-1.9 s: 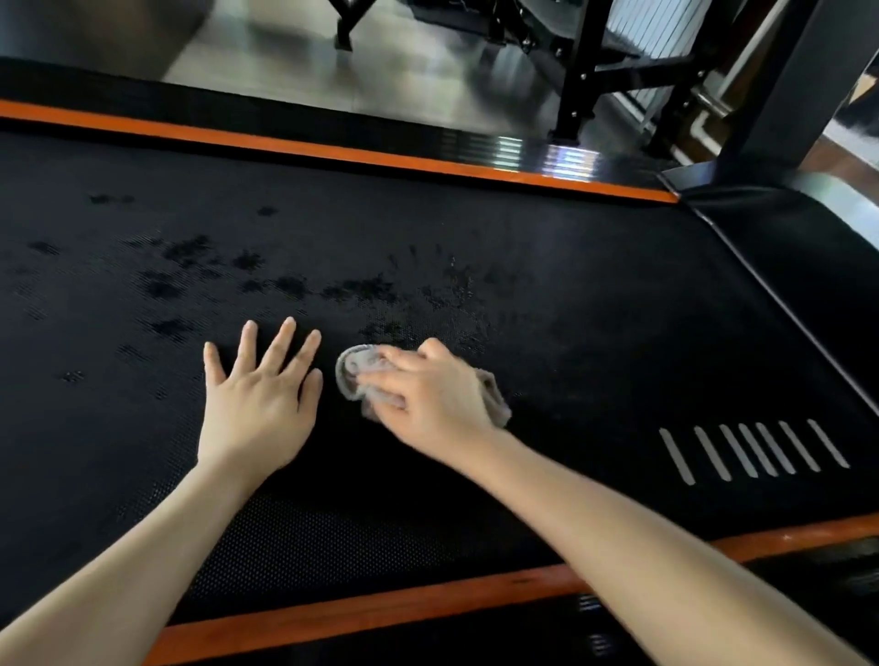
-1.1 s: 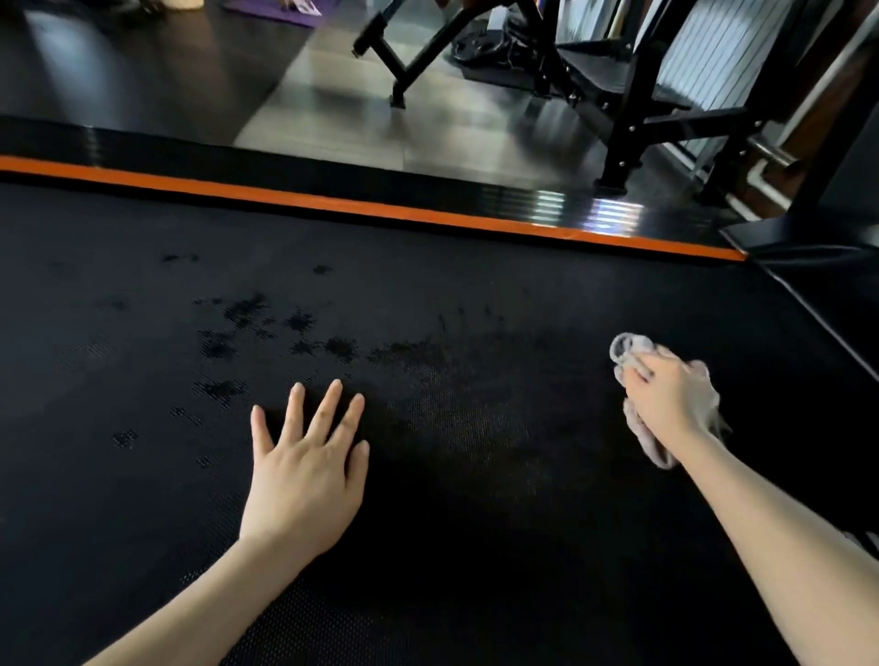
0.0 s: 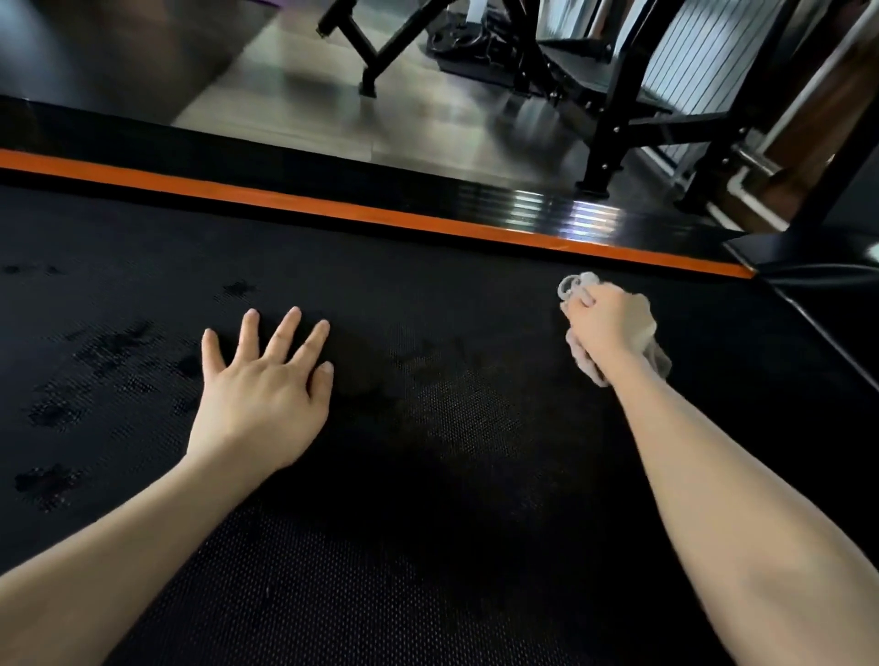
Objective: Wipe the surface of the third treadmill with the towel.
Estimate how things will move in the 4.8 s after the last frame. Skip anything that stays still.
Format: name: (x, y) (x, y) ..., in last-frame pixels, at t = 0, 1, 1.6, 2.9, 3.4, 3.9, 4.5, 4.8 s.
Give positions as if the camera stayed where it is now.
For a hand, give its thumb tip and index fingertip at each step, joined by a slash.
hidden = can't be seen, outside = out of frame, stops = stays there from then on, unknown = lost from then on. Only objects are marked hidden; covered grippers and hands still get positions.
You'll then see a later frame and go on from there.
gray towel: (607, 327) (442, 368) (576, 621) outside (173, 557) (526, 465) (446, 431) (252, 396)
left hand: (325, 359)/(320, 309) (321, 359)/(317, 314) (84, 528)/(107, 432) outside/(38, 524) outside (11, 434)/(52, 363) (120, 376)/(145, 312) (107, 364)/(124, 303)
right hand: (573, 300)/(578, 310) (401, 330)/(418, 361) (504, 589)/(484, 554) outside (44, 545)/(98, 522) (476, 400)/(492, 415) (410, 370)/(414, 382) (161, 400)/(212, 328)

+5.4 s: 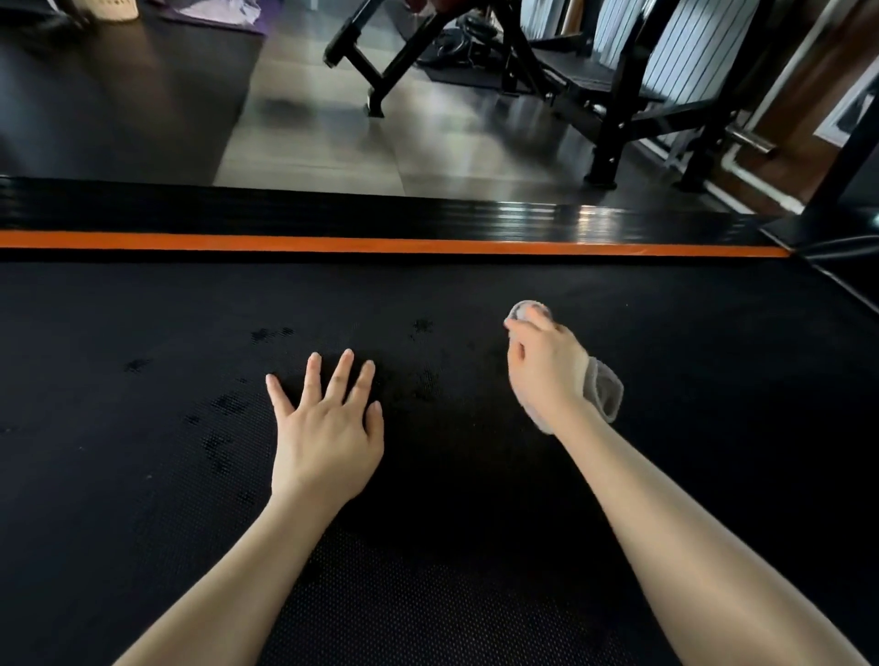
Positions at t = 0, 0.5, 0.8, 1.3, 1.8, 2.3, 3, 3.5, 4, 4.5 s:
gray towel: (560, 371) (584, 346) (491, 314) (495, 323) outside outside (488, 516) (491, 452) (434, 429) (531, 425)
left hand: (379, 401)/(368, 357) (378, 402)/(369, 354) (377, 402)/(366, 362) (376, 398)/(366, 357) (232, 515)/(231, 452) (165, 613)/(167, 526) (160, 614)/(166, 526) (153, 621)/(163, 524) (149, 627)/(161, 525) (190, 451)/(174, 396)
right hand: (517, 332)/(503, 321) (542, 311)/(531, 295) (444, 306)/(437, 302) (446, 310)/(426, 305) outside outside/(430, 659) (451, 493)/(431, 465) (465, 430)/(447, 403) (413, 412)/(397, 387) (508, 400)/(499, 370)

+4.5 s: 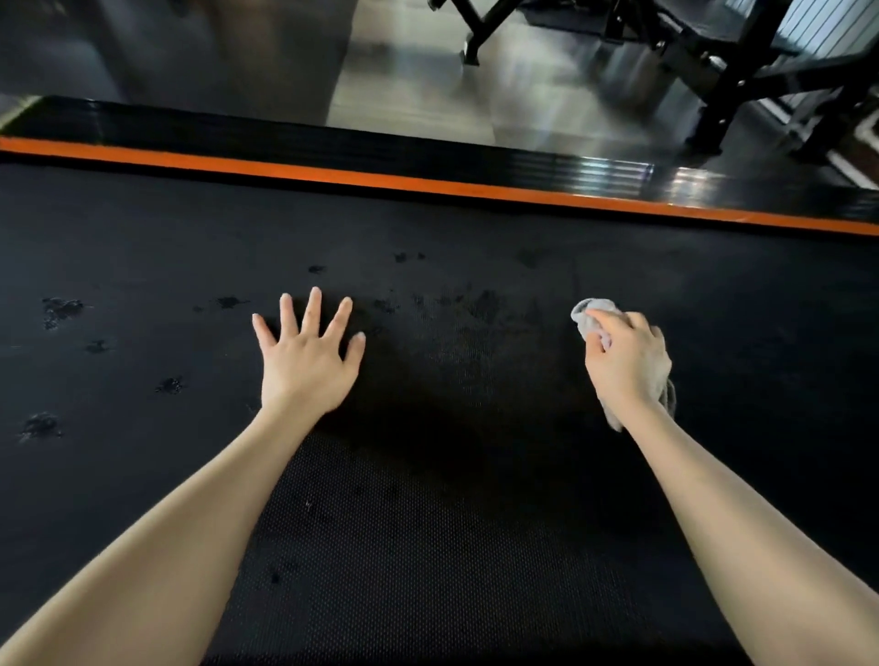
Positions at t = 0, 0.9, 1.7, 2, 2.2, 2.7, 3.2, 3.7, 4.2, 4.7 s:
gray towel: (618, 357) (563, 304) (409, 282) (596, 259) (413, 236) (641, 262) (512, 434) (620, 460) (566, 480) (539, 515)
left hand: (360, 334)/(345, 295) (362, 333)/(336, 294) (355, 329)/(333, 291) (359, 331)/(336, 292) (358, 330)/(337, 290) (361, 334)/(337, 296) (357, 337)/(336, 303) (349, 428)/(339, 386) (300, 441)/(298, 393) (267, 432)/(279, 374)
right hand: (601, 334)/(595, 309) (526, 276)/(515, 269) (385, 271)/(361, 261) (579, 238)/(571, 235) (394, 234)/(384, 224) (621, 252)/(617, 243) (492, 443)/(460, 442) (573, 451)/(545, 441) (557, 463)/(558, 388) (505, 489)/(530, 462)

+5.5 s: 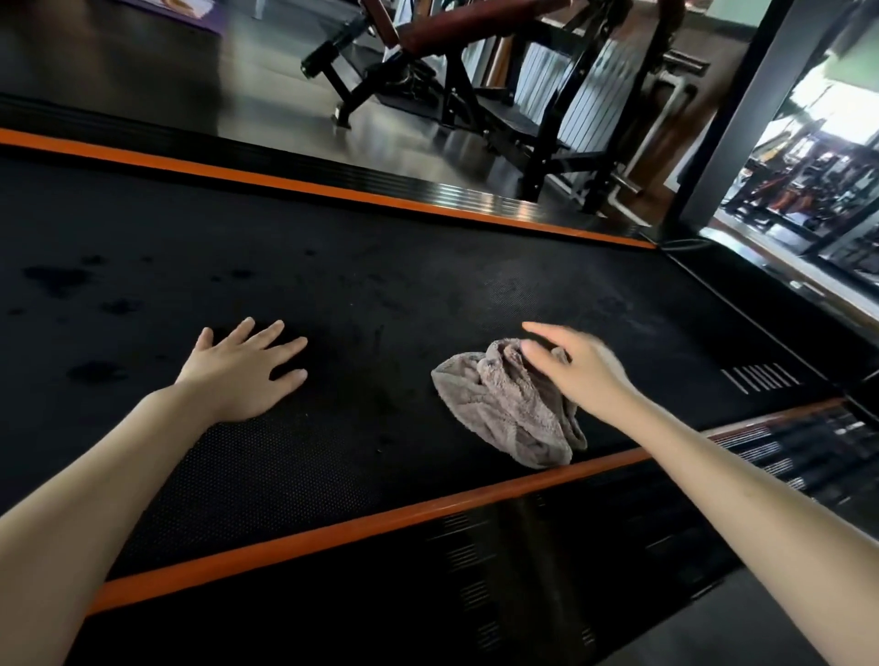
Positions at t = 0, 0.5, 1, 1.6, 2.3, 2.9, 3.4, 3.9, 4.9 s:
gray towel: (510, 402) (506, 390) (435, 384) (352, 417) (404, 305) (425, 360) (407, 325) (357, 333) (365, 247)
left hand: (306, 366)/(306, 329) (304, 370)/(304, 330) (302, 368)/(306, 330) (301, 367)/(307, 330) (262, 315)/(257, 283) (264, 307)/(260, 276) (264, 304)/(255, 284) (264, 309)/(254, 294) (263, 258)/(252, 236)
right hand: (522, 339)/(519, 323) (452, 391)/(451, 356) (369, 441)/(353, 399) (332, 475)/(311, 396) (371, 300)/(385, 278) (416, 329)/(414, 349) (389, 329)/(381, 312) (345, 331)/(321, 331) (336, 227)/(341, 232)

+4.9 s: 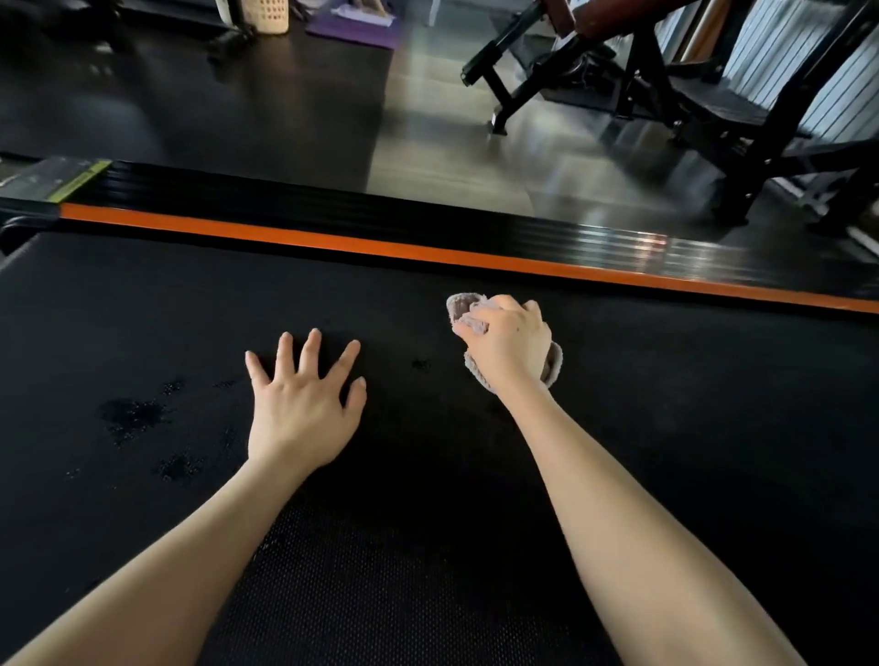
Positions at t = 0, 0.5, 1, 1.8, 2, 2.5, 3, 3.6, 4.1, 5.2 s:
gray towel: (497, 341) (466, 327) (619, 322) (556, 594) (533, 578) (509, 480) (483, 373) (406, 422) outside (389, 498)
left hand: (359, 374)/(354, 334) (349, 375)/(343, 340) (350, 377)/(341, 344) (343, 409)/(341, 369) (253, 497)/(258, 439) (185, 560)/(196, 501) (184, 552)/(174, 496) (176, 552)/(174, 498) (166, 553)/(168, 484) (140, 521)/(134, 466)
right hand: (462, 315)/(467, 316) (438, 297)/(436, 300) (599, 294)/(603, 302) (473, 654)/(467, 577) (490, 634)/(480, 527) (459, 454)/(446, 445) (452, 337)/(451, 345) (350, 406)/(345, 401) outside/(553, 651) (341, 510)/(313, 496)

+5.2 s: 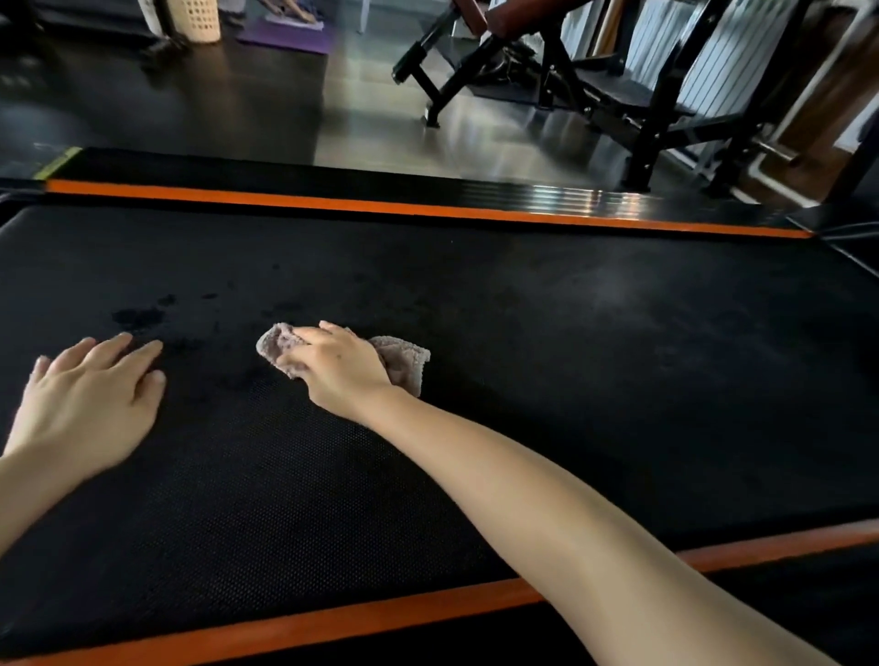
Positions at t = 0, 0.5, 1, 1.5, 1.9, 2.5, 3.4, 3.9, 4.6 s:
gray towel: (343, 360) (401, 323) (272, 460) (298, 318) (327, 309) (245, 266) (300, 263) (221, 429) (278, 278)
left hand: (163, 368)/(147, 353) (162, 392)/(167, 350) (109, 376)/(112, 327) (127, 308)/(129, 280) (122, 313)/(124, 284) (117, 307)/(125, 284) (126, 316)/(127, 289) outside outside
right hand: (308, 366)/(287, 362) (352, 313)/(348, 304) (229, 487)/(211, 488) (268, 313)/(255, 305) (301, 296)/(289, 287) (215, 259)/(199, 252) (264, 248)/(261, 246) (210, 450)/(154, 449) (243, 257)/(246, 249)

